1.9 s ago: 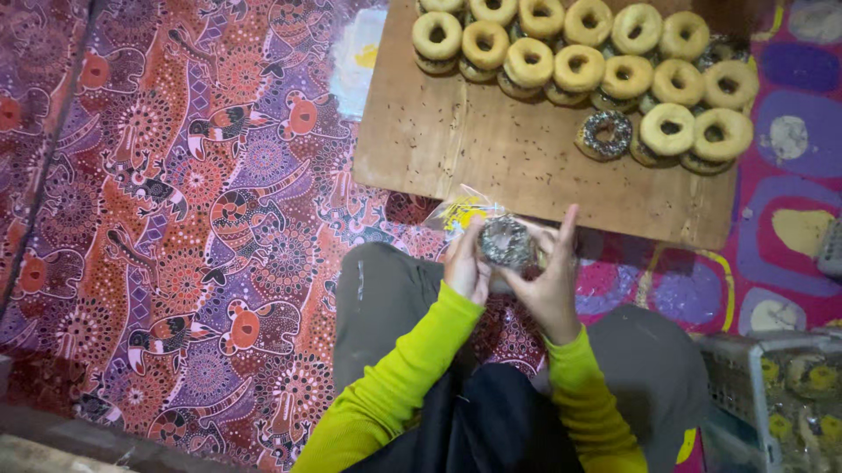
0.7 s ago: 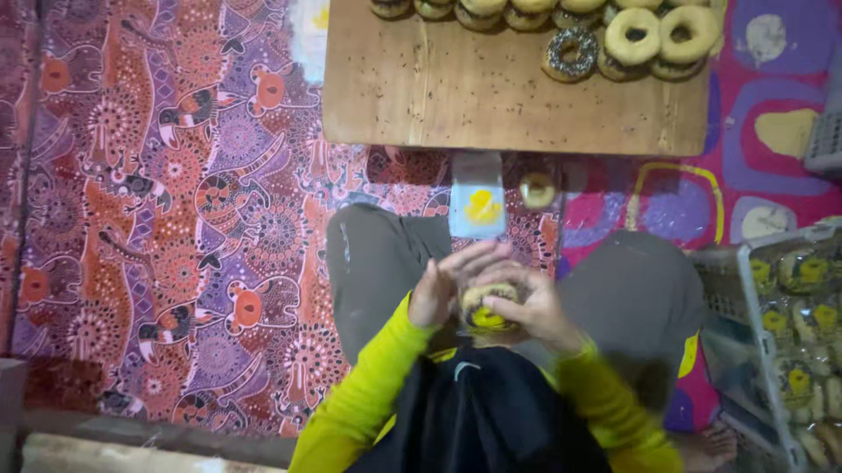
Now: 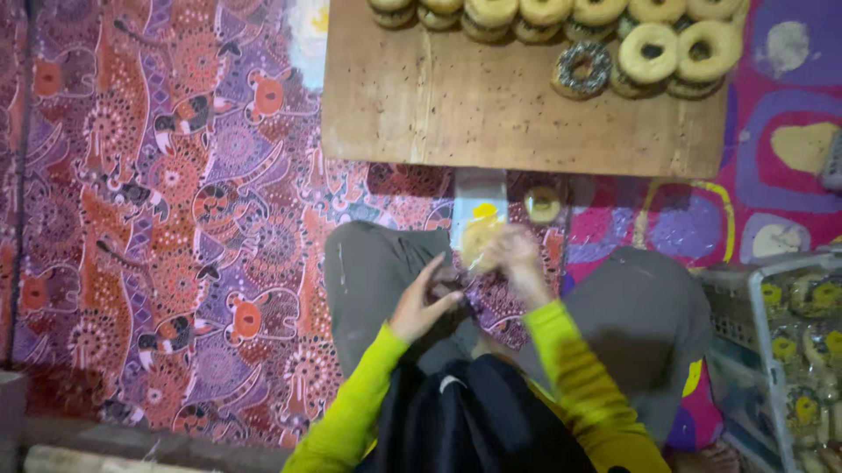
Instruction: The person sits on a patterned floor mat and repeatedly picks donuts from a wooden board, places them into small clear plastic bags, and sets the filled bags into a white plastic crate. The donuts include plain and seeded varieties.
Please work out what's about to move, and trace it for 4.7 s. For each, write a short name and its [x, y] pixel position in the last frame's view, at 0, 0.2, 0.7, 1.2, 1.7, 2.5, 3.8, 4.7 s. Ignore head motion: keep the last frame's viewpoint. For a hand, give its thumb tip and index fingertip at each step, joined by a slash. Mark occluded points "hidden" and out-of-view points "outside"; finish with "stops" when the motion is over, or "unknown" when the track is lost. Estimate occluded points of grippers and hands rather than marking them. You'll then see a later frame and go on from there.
sprinkled donut: [482, 243] [549, 214] [562, 206] [562, 206] [562, 206] [562, 206] hidden hidden
golden donut with sprinkled side: [649, 53] [649, 53] [649, 53] [645, 69] [533, 236] [523, 331] [539, 219] [552, 215]
clear plastic bag with yellow logo: [479, 247] [547, 214] [562, 206] [562, 206] [562, 206] [562, 206] hidden hidden
clear plastic bag with yellow logo: [482, 213] [482, 213] [487, 227] [464, 186] [537, 186] [525, 320] [539, 219] [552, 215]
left hand: [449, 295]/[435, 260] [479, 234]/[465, 198] [470, 233]/[448, 194] [440, 182]/[465, 176] [533, 199]/[537, 175] [504, 268]/[522, 259] [522, 231]/[516, 222] [468, 237]/[448, 194]
right hand: [496, 243]/[507, 225] [540, 190]/[550, 175] [461, 207]/[467, 198] [628, 81]/[648, 67] [556, 235]/[535, 221] [550, 285]/[547, 264] [543, 222]/[549, 212] [471, 214]/[472, 198]

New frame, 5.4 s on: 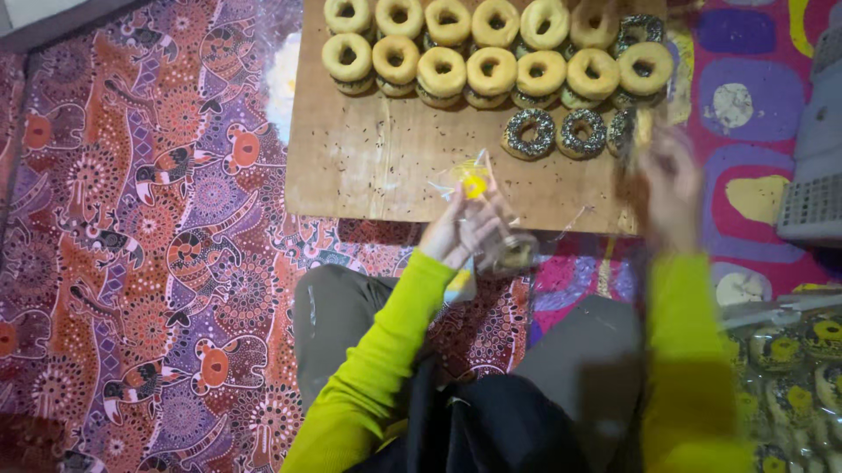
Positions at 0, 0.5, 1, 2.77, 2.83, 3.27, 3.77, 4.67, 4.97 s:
bagged donut: hidden hidden hidden [494, 251] [487, 251] [490, 252] outside hidden hidden
golden donut with sprinkled side: [637, 137] [491, 292] [445, 391] [635, 417] [743, 442] [796, 468] [765, 452] hidden hidden
clear plastic bag with yellow logo: [474, 188] [475, 256] [438, 383] [636, 417] [745, 443] [798, 468] [765, 452] hidden hidden
clear plastic bag with yellow logo: [459, 281] [459, 281] [459, 281] [459, 281] [459, 281] [459, 281] [459, 281] [459, 281] [442, 259]
left hand: [454, 188]/[480, 189] [491, 256]/[490, 233] [444, 330]/[462, 321] [521, 313]/[522, 294] [498, 264]/[470, 245] [510, 254]/[468, 233] [580, 359]/[590, 373] [417, 234]/[403, 223] [437, 239]/[413, 218]
right hand: [630, 172]/[625, 159] [514, 296]/[515, 260] [476, 342]/[461, 318] [644, 454]/[660, 408] outside/[734, 434] [775, 428]/[837, 435] outside [503, 257]/[502, 243] [457, 226]/[469, 232]

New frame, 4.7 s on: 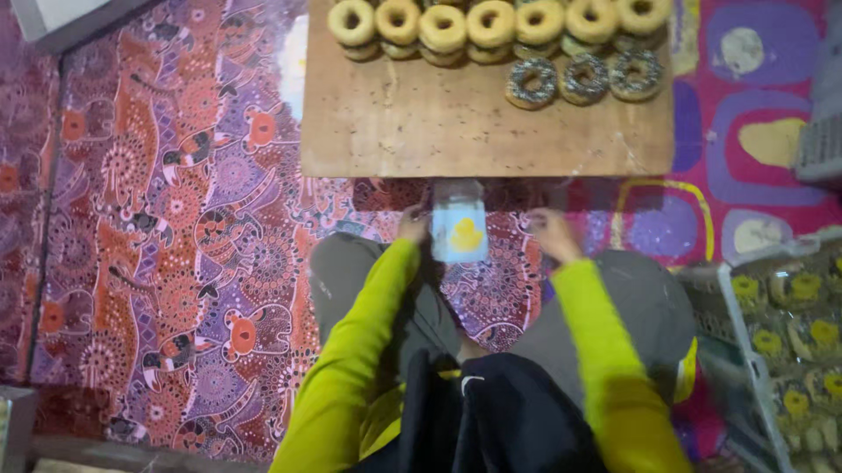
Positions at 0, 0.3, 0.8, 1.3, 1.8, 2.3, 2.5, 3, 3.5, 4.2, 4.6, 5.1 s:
chocolate sprinkled donut: [531, 81] [531, 81] [531, 81] [539, 75] [495, 212] [456, 208] [465, 221] [479, 336] [416, 320] [519, 212] [521, 220] [521, 220]
clear plastic bag with yellow logo: [462, 231] [462, 220] [457, 223] [428, 183] [429, 186] [439, 202] [457, 217] [481, 325] [413, 321] [518, 212] [521, 220] [521, 220]
clear plastic bag with yellow logo: hidden hidden hidden [466, 233] [466, 233] [466, 233] [466, 233] [466, 233] [466, 233] [466, 233] [471, 242] [436, 224]
left hand: [436, 199]/[422, 191] [455, 204]/[432, 185] [438, 211]/[410, 183] [414, 174]/[437, 165] [444, 195]/[457, 178] [455, 199]/[450, 182] [455, 218]/[450, 207] [476, 313]/[486, 305] [391, 291]/[400, 292] [462, 252]/[444, 212] [460, 252]/[446, 212] [421, 216]/[438, 207]
right hand: [520, 214]/[518, 202] [475, 190]/[487, 197] [448, 215]/[455, 206] [524, 102]/[569, 14] [499, 236]/[589, 169] [478, 249]/[510, 201] [481, 239]/[487, 210] [511, 292]/[501, 278] [437, 273]/[429, 279] [502, 207]/[523, 196] [442, 218]/[441, 198] [604, 126]/[687, 66]

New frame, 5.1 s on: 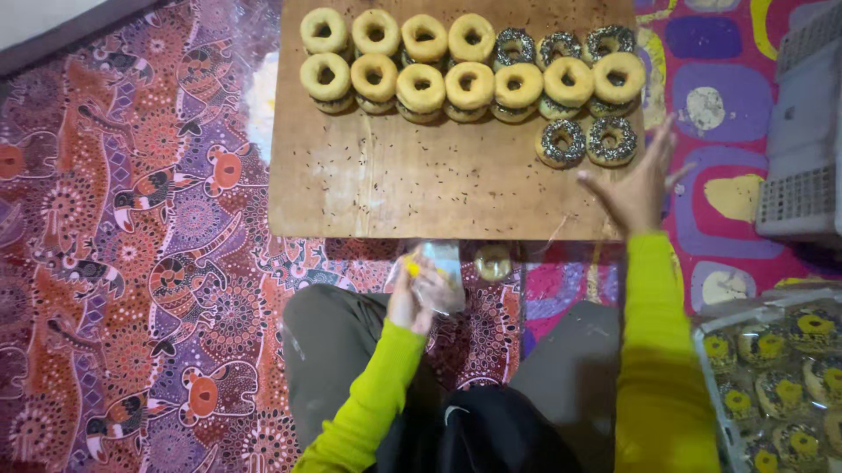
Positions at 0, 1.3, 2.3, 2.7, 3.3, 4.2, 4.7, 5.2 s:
chocolate sprinkled donut: [610, 141] [490, 408] [426, 432] [359, 360] [515, 270] stops
golden donut with sprinkled side: [421, 87] [421, 87] [421, 87] [421, 87] [421, 87] [452, 95] [431, 309] [458, 378]
clear plastic bag with yellow logo: [418, 268] [484, 411] [425, 433] [359, 360] [515, 270] stops
clear plastic bag with yellow logo: hidden [443, 294] [443, 294] [443, 294] [447, 292] [353, 233] [401, 273] [452, 377]
left hand: [403, 259]/[420, 250] [473, 373]/[482, 365] [399, 371]/[425, 368] [349, 378]/[343, 371] [446, 298]/[431, 253] [336, 240]/[361, 227] [418, 272]/[420, 253] [428, 322]/[438, 305]
right hand: [582, 178]/[659, 129] [499, 365]/[484, 345] [433, 389]/[425, 383] [387, 351]/[389, 346] [431, 265]/[436, 236] [458, 115]/[466, 110] [463, 302]/[451, 275] [466, 330]/[461, 319]

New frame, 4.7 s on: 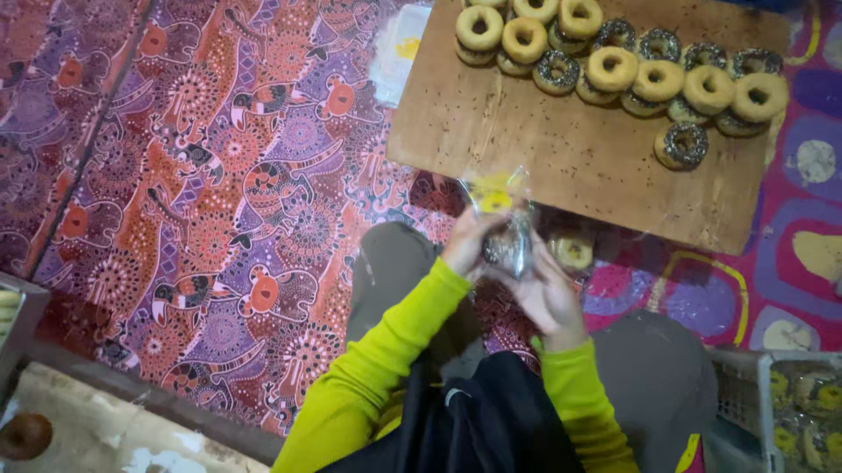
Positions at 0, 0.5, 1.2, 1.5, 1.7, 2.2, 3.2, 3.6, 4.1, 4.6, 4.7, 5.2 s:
golden donut with sprinkled side: [507, 250] [531, 310] [476, 388] [416, 279] [438, 316] [574, 255] stops
golden donut with sprinkled side: [479, 28] [479, 28] [479, 28] [479, 28] [479, 28] [479, 28] [475, 32] [482, 198] [504, 259] [531, 377] [510, 405] [513, 389]
clear plastic bag with yellow logo: [496, 204] [531, 304] [477, 390] [416, 282] [438, 317] [574, 255] stops
clear plastic bag with yellow logo: [509, 251] [509, 251] [509, 251] [509, 251] [509, 251] [496, 251] [371, 201] [423, 156] [495, 221] [532, 375] [521, 398] [514, 391]
left hand: [501, 214]/[504, 199] [503, 260]/[512, 250] [461, 317]/[488, 325] [393, 312]/[391, 306] [425, 335]/[424, 324] [490, 266]/[485, 223] [365, 198]/[386, 198] [408, 161]/[427, 158] [495, 234]/[500, 211] [521, 339]/[531, 340] [512, 359]/[521, 359] [519, 384]/[526, 378]
right hand: [533, 255]/[523, 231] [548, 268]/[544, 258] [476, 355]/[476, 348] [436, 303]/[435, 299] [449, 317]/[452, 302] [485, 226]/[499, 209] [470, 109]/[470, 76] [509, 181]/[488, 170] [514, 265]/[549, 224] [558, 334]/[557, 319] [575, 347]/[576, 335] [590, 318]/[599, 295]

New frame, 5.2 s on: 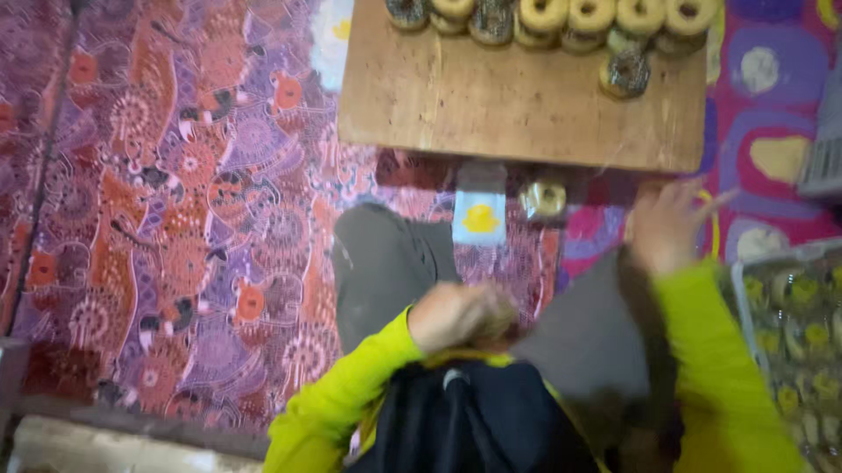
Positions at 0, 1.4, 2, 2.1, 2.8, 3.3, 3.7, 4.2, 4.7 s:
golden donut with sprinkled side: [543, 198] [543, 198] [555, 204] [600, 259] hidden hidden hidden hidden hidden
golden donut with sprinkled side: [492, 319] [557, 296] [737, 450] [756, 447] hidden hidden hidden hidden hidden
golden donut with sprinkled side: [451, 4] [451, 4] [451, 4] [451, 4] [451, 4] [451, 4] [451, 4] outside [451, 194]
clear plastic bag with yellow logo: [543, 198] [543, 198] [555, 204] [600, 259] hidden hidden hidden hidden hidden
clear plastic bag with yellow logo: [492, 319] [557, 298] [737, 450] [756, 447] hidden hidden hidden hidden hidden
clear plastic bag with yellow logo: [479, 215] [479, 215] [479, 215] [479, 215] [479, 215] [451, 218] [456, 202] [352, 174] [424, 139]
left hand: [498, 316]/[505, 310] [528, 259]/[539, 263] [551, 206]/[536, 180] [577, 269]/[577, 255] [468, 227]/[477, 223] [442, 227]/[432, 187] [444, 203]/[413, 168] [337, 172]/[356, 164] [404, 131]/[423, 123]
right hand: [557, 242]/[561, 218] [596, 328]/[601, 298] [743, 442]/[771, 434] [715, 431]/[777, 416] unknown

